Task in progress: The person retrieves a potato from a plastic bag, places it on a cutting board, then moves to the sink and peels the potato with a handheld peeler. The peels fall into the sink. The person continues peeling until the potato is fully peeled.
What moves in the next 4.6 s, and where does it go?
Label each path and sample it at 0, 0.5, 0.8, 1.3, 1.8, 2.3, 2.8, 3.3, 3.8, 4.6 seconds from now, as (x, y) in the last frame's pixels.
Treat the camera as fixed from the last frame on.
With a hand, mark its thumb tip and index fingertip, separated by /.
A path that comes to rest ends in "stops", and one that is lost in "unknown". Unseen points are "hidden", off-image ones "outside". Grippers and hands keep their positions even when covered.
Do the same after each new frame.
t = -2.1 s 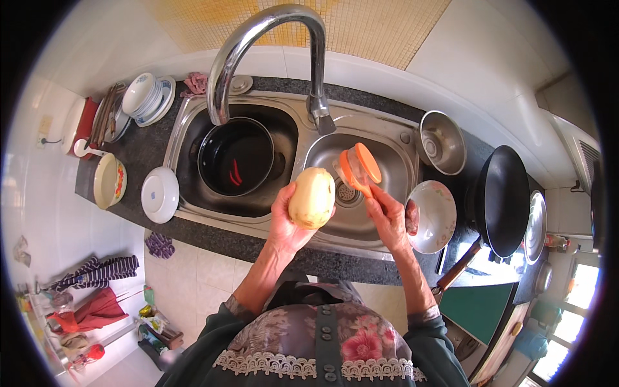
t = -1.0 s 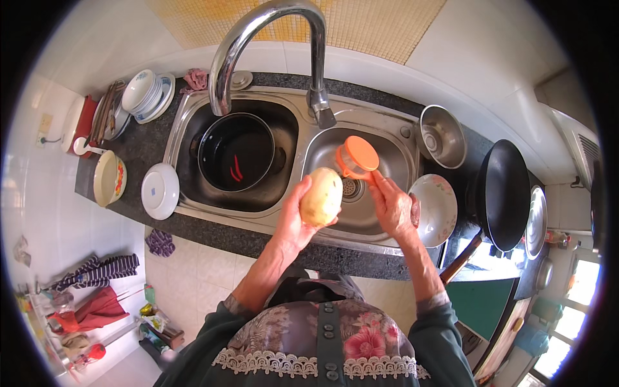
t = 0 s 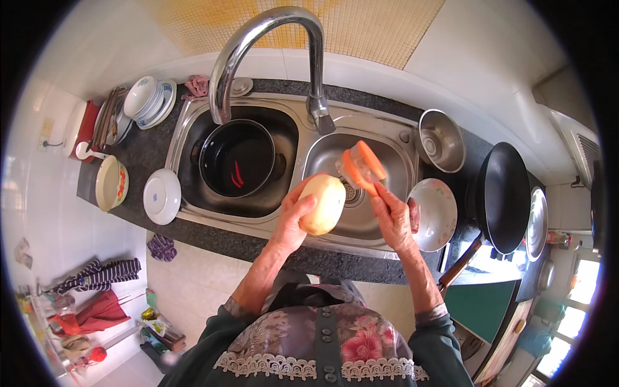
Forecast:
peeled potato: (322, 204) (315, 205) (309, 219) (309, 231) (307, 215) (310, 209) (322, 214) (324, 209) (309, 204) (313, 202)
orange peeler with peel container: (363, 168) (366, 165) (359, 168) (359, 172) (355, 170) (351, 173) stops
left hand: (315, 201)/(325, 180) (302, 204)/(315, 185) (280, 200)/(317, 198) (287, 207)/(316, 211) (281, 195)/(316, 196) (273, 191)/(321, 173) (299, 204)/(329, 178) (310, 202)/(327, 179) (281, 187)/(320, 175) (284, 182)/(322, 174)
right hand: (375, 199)/(373, 184) (375, 196)/(369, 182) (373, 194)/(351, 197) (366, 192)/(352, 202) (367, 192)/(350, 198) (358, 202)/(345, 205) (357, 202)/(351, 206) (357, 202)/(355, 204) (361, 202)/(353, 208) (360, 205)/(358, 204)

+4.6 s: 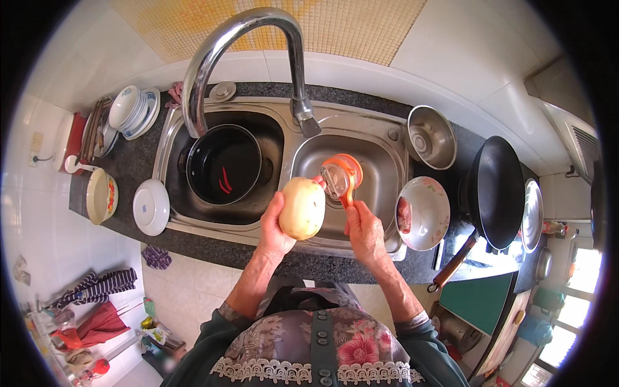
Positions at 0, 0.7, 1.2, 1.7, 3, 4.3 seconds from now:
orange peeler with peel container: (342, 178) (321, 199) (317, 197) (332, 178) (346, 173) (332, 187)
left hand: (271, 189)/(311, 179) (278, 183)/(307, 182) (282, 184)/(306, 186) (284, 196)/(311, 195) (267, 191)/(303, 185) (302, 222)/(306, 191)
right hand: (351, 208)/(349, 207) (346, 229)/(345, 207) (344, 223)/(340, 202) (355, 207)/(353, 188) (360, 211)/(355, 190) (357, 218)/(353, 198)

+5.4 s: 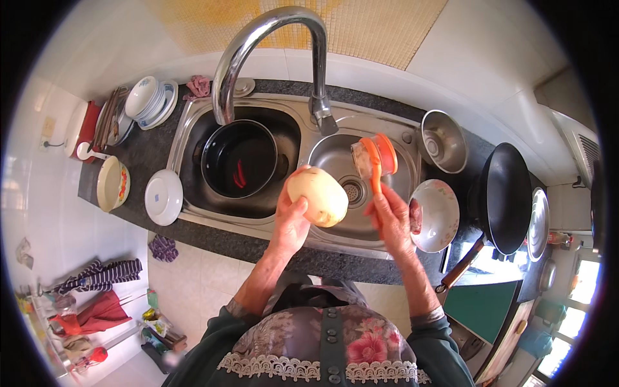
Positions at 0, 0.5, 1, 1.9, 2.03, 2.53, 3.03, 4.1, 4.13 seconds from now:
peeled potato: (318, 196) (333, 215) (323, 203) (333, 204) (320, 201) (322, 204) (324, 203) (343, 234) (345, 234)
orange peeler with peel container: (374, 160) (353, 159) (348, 197) (368, 174) (350, 191) (350, 188) (350, 185) (359, 176) (358, 177)
left hand: (304, 200)/(307, 167) (337, 238)/(332, 194) (340, 219)/(332, 189) (345, 221)/(336, 191) (344, 216)/(336, 189) (340, 216)/(334, 192) (342, 220)/(334, 190) (343, 261)/(350, 204) (344, 262)/(352, 205)
right hand: (378, 194)/(371, 181) (358, 193)/(353, 184) (369, 227)/(369, 205) (383, 205)/(383, 186) (376, 215)/(376, 193) (378, 213)/(377, 193) (377, 211)/(375, 189) (371, 201)/(355, 202) (370, 201)/(355, 204)

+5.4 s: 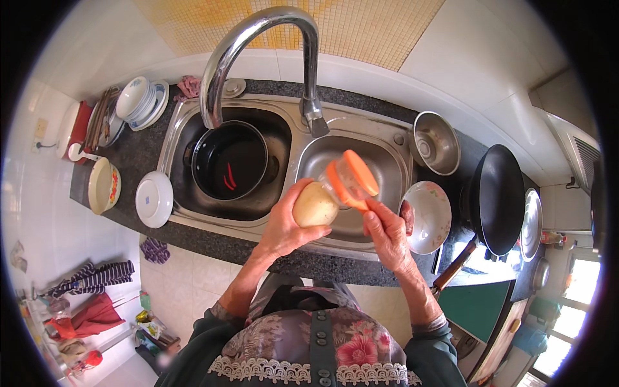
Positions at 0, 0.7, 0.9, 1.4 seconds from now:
right hand: (368, 214)/(363, 200) (368, 215)/(369, 195) (371, 208)/(373, 189) (371, 209)/(372, 191)

